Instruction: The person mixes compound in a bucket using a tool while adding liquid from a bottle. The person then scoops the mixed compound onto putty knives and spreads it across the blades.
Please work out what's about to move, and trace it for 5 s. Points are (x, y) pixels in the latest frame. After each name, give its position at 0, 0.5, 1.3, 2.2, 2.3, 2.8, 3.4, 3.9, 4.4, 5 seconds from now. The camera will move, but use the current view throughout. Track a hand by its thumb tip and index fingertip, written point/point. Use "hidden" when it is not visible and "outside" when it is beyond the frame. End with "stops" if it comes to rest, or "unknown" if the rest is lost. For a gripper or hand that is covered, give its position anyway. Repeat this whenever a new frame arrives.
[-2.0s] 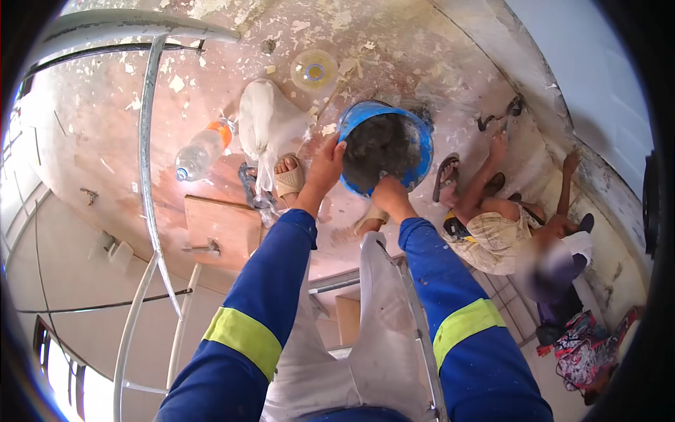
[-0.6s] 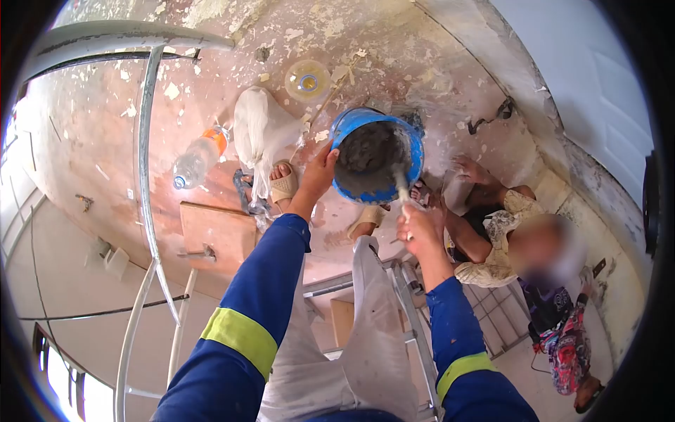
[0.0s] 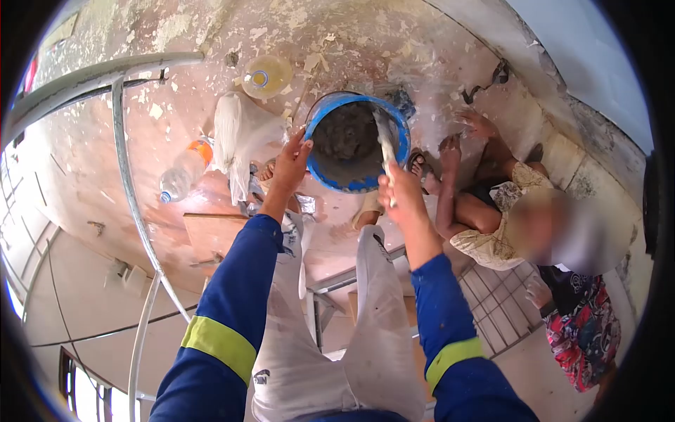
metal mixing trowel: (386, 146) (342, 152) (353, 136) (356, 137) (355, 140) (375, 146) (379, 142) (372, 153) (345, 167) (357, 155)
left hand: (309, 140)/(307, 131) (311, 140)/(309, 134) (311, 142)/(308, 136) (310, 145)/(308, 137) (312, 143)/(308, 134) (310, 140)/(312, 135) (311, 141)/(310, 134) (311, 143)/(309, 134) (309, 156)/(308, 150) (349, 113)/(345, 112)
right hand: (390, 160)/(387, 167) (344, 161)/(347, 163) (351, 151)/(350, 156) (353, 150)/(357, 146) (354, 154)/(357, 151) (370, 168)/(376, 161) (378, 160)/(385, 156) (372, 169)/(377, 172) (348, 181)/(352, 174) (344, 164)/(347, 160)

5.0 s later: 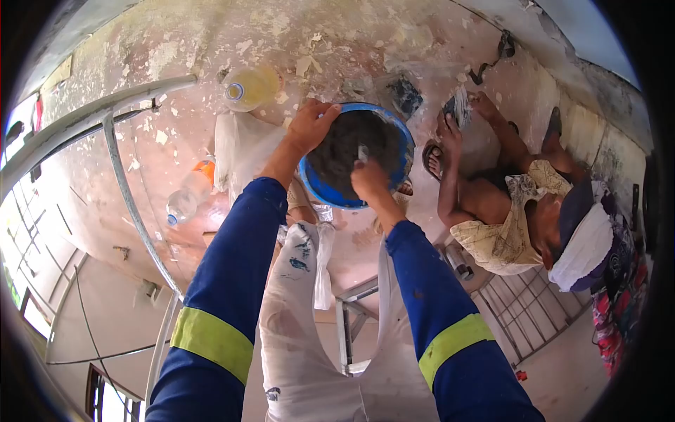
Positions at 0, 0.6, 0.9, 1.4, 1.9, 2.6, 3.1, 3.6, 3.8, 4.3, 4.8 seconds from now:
blue bucket of grey compound: (355, 154) (353, 168) (380, 170) (388, 146) (398, 142) (375, 148) (379, 156) (368, 157) (371, 164) (377, 171) (373, 170)
metal mixing trowel: (363, 155) (339, 177) (377, 197) hidden hidden (379, 130) (382, 131) (385, 131) (367, 147) (382, 188) (384, 170)
left hand: (339, 110)/(337, 110) (317, 135)/(304, 150) (357, 142)/(336, 159) (378, 108)/(363, 110) (385, 108)/(368, 103) (357, 113)/(346, 105) (376, 122)/(360, 111) (373, 118)/(359, 107) (376, 129)/(365, 117) (390, 138)/(377, 124) (387, 132)/(374, 118)
right hand: (350, 167)/(353, 162) (336, 191)/(339, 183) (383, 211)/(386, 205) (362, 154)/(363, 147) (373, 159)/(368, 156) (379, 144)/(383, 139) (369, 173)/(365, 163) (395, 150)/(394, 135) (370, 164)/(368, 153) (397, 202)/(394, 193) (389, 189)/(389, 173)

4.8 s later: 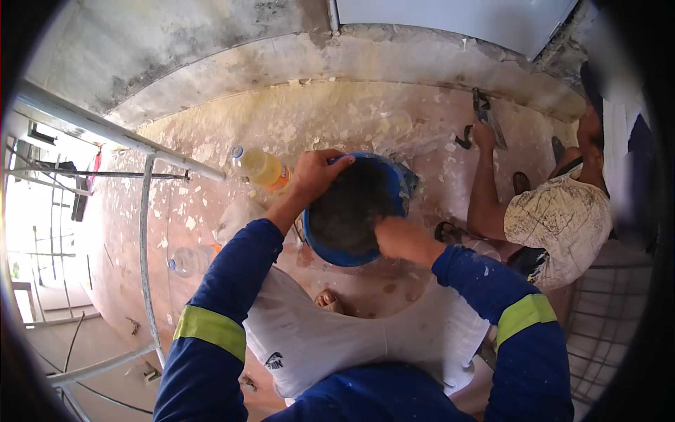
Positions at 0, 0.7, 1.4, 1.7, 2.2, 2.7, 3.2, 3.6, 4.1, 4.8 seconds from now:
metal mixing trowel: (374, 222) hidden hidden (353, 232) (347, 229) (368, 190) (344, 221) (347, 210) (369, 186) (346, 220)
left hand: (351, 159)/(344, 159) (355, 162)/(349, 162) (354, 166)/(347, 164) (361, 171)/(353, 169) (345, 155)/(338, 155) (339, 151)/(330, 152) (337, 155)/(328, 156) (334, 156)/(329, 157) (341, 158)/(332, 156) (327, 164)/(325, 159)
right hand: (384, 241)/(382, 226) (370, 214)/(369, 204) (356, 224)/(357, 220) (359, 247)/(357, 242) (356, 245)/(352, 239) (371, 198)/(373, 202) (355, 235)/(353, 232) (359, 229)/(357, 221) (379, 200)/(376, 197) (362, 226)/(362, 223)

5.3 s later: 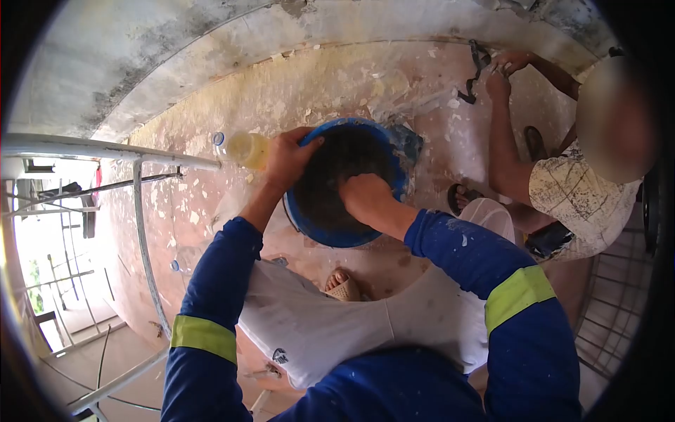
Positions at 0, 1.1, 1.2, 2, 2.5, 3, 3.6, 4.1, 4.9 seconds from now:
blue bucket of grey compound: (344, 181) (362, 190) (362, 187) (370, 192) (358, 191) (348, 181) (339, 178) (343, 177) (334, 183)
metal mixing trowel: (342, 183) (355, 197) (366, 205) (359, 199) (394, 180) (351, 214) (369, 172) (368, 202) (370, 189)
left hand: (321, 140)/(318, 135) (343, 146)/(341, 138) (339, 142)/(335, 135) (352, 147)/(349, 138) (346, 143)/(344, 134) (337, 129)/(332, 122) (326, 128)/(322, 123) (322, 129)/(319, 123) (321, 132)/(319, 126)
right hand: (348, 195)/(345, 188) (363, 212)/(362, 208) (383, 214)/(383, 211) (376, 209)/(375, 205) (410, 194)/(409, 190) (351, 220)/(361, 228) (380, 181)/(383, 174) (384, 210)/(390, 206) (382, 200)/(387, 194)

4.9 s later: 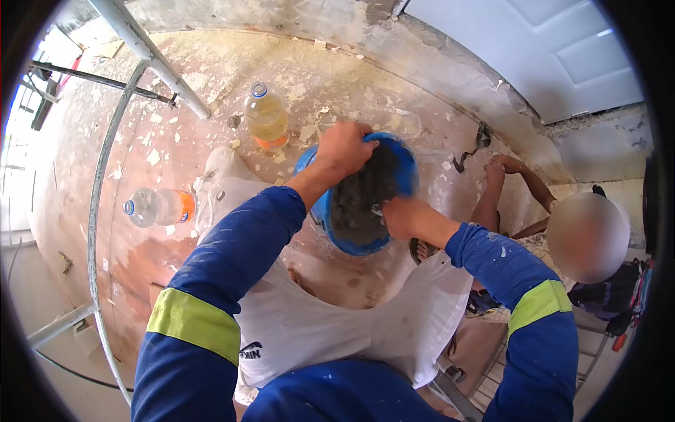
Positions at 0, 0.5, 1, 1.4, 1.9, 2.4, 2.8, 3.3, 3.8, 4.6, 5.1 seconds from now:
blue bucket of grey compound: (361, 193) (366, 197) (371, 191) (372, 192) (379, 205) (378, 211) (379, 215) (378, 223) (375, 219) (382, 215) (382, 214)
metal mixing trowel: (378, 210) (370, 212) (373, 201) (388, 194) (372, 212) (367, 222) (363, 229) (365, 208) (391, 238) (355, 227) (358, 209)
left hand: (376, 144)/(371, 136) (385, 149)/(379, 140) (373, 141)/(364, 136) (375, 142)/(366, 137) (386, 158)/(378, 149) (387, 166)/(380, 156) (388, 172)/(380, 163) (391, 182)/(385, 171) (388, 180)/(381, 171) (398, 174)/(390, 165) (395, 172)/(387, 163)
right hand: (386, 224)/(389, 221) (379, 216)/(379, 227) (380, 217)/(380, 210) (404, 208)/(403, 205) (372, 229)/(368, 229) (384, 199)/(382, 195) (371, 240)/(369, 235) (363, 224)/(363, 220) (406, 252)/(405, 247) (356, 232)/(356, 240) (359, 217)/(354, 221)

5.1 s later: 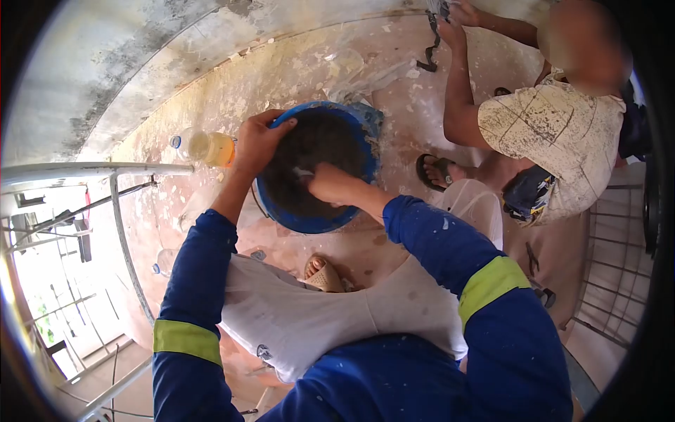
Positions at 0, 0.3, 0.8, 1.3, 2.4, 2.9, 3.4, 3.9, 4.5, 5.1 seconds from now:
blue bucket of grey compound: (316, 167) (320, 166) (315, 168) (313, 162) (309, 163) (302, 168) (302, 169) (291, 155) (308, 186) (305, 189)
metal mixing trowel: (303, 174) (308, 170) hidden hidden (321, 125) (336, 190) (321, 145) (317, 189) (335, 177) (311, 172)
left hand: (293, 122)/(290, 117) (301, 122)/(298, 116) (290, 127)/(287, 121) (288, 119)/(286, 115) (284, 117)/(280, 113) (286, 117)/(283, 110) (285, 117)/(283, 111) (252, 117)/(253, 117) (279, 210)/(273, 210) (254, 148)/(263, 138)
right hand: (306, 181)/(307, 187) (316, 184)/(315, 181) (324, 194)/(321, 192) (317, 174)/(316, 164) (340, 135)/(341, 131) (343, 200)/(355, 197) (328, 155)/(331, 142) (331, 195)/(341, 196) (365, 173)/(365, 171) (323, 177)/(326, 174)

